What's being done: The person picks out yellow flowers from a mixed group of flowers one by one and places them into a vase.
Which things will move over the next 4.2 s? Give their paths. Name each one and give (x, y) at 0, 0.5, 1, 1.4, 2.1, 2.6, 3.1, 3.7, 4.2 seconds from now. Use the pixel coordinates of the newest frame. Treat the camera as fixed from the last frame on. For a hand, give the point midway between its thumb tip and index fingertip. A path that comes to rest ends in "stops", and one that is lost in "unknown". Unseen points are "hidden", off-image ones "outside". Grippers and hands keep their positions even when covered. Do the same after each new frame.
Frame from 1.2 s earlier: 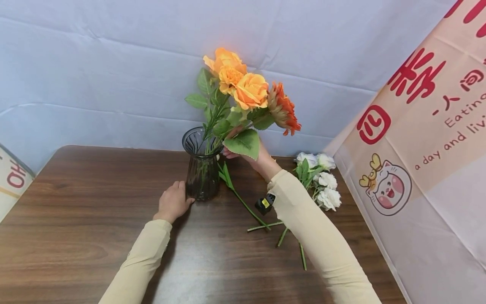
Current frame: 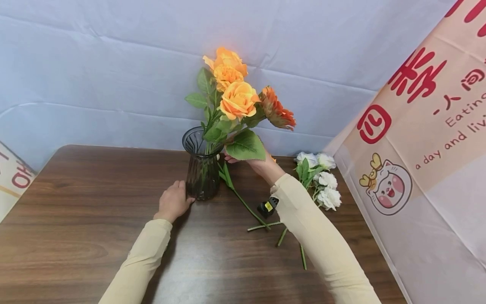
open orange rose: (236, 111) (227, 116) stops
half-open orange rose: (273, 171) (273, 171) (273, 171) (273, 171) (273, 171) (273, 171) (273, 171) (273, 171) (281, 188)
right hand: (232, 146) (240, 149) (246, 157) (257, 167) (273, 179) (283, 187) (293, 195) (299, 203) (298, 206)

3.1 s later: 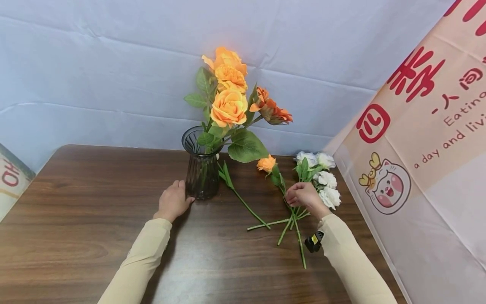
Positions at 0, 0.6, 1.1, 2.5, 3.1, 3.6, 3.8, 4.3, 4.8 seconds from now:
right hand: (293, 194) (298, 202) (298, 205) (297, 209) (297, 210) (294, 211) (293, 211) (291, 212) (288, 212)

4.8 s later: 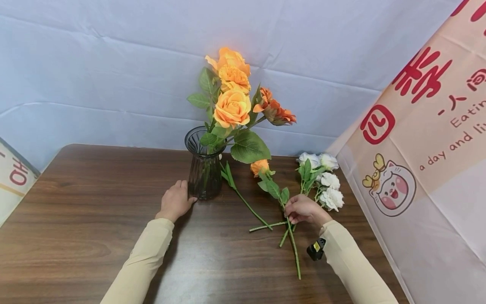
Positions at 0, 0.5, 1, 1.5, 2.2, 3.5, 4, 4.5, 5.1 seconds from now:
half-open orange rose: (277, 193) (275, 192) (276, 193) (283, 187) (289, 185) (303, 179) (304, 176) (304, 169) (303, 159)
right hand: (290, 213) (289, 212) (288, 211) (288, 209) (289, 203) (295, 193) (294, 186) (294, 179) (290, 167)

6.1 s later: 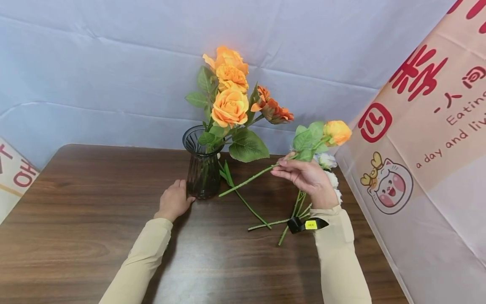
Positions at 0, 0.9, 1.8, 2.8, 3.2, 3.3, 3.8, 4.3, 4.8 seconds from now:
half-open orange rose: (304, 150) (307, 132) (302, 119) (302, 115) (299, 117) (298, 118) (295, 116) (288, 115) (283, 115)
right hand: (289, 163) (289, 145) (283, 125) (273, 120) (269, 124) (269, 124) (264, 122) (256, 122) (249, 125)

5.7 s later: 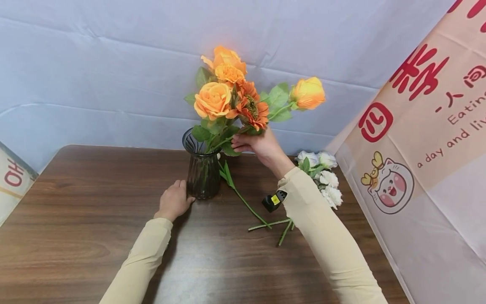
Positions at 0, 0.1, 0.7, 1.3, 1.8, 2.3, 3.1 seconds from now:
right hand: (239, 133) (238, 135) (235, 139) (233, 142) (236, 142) (232, 144) unknown

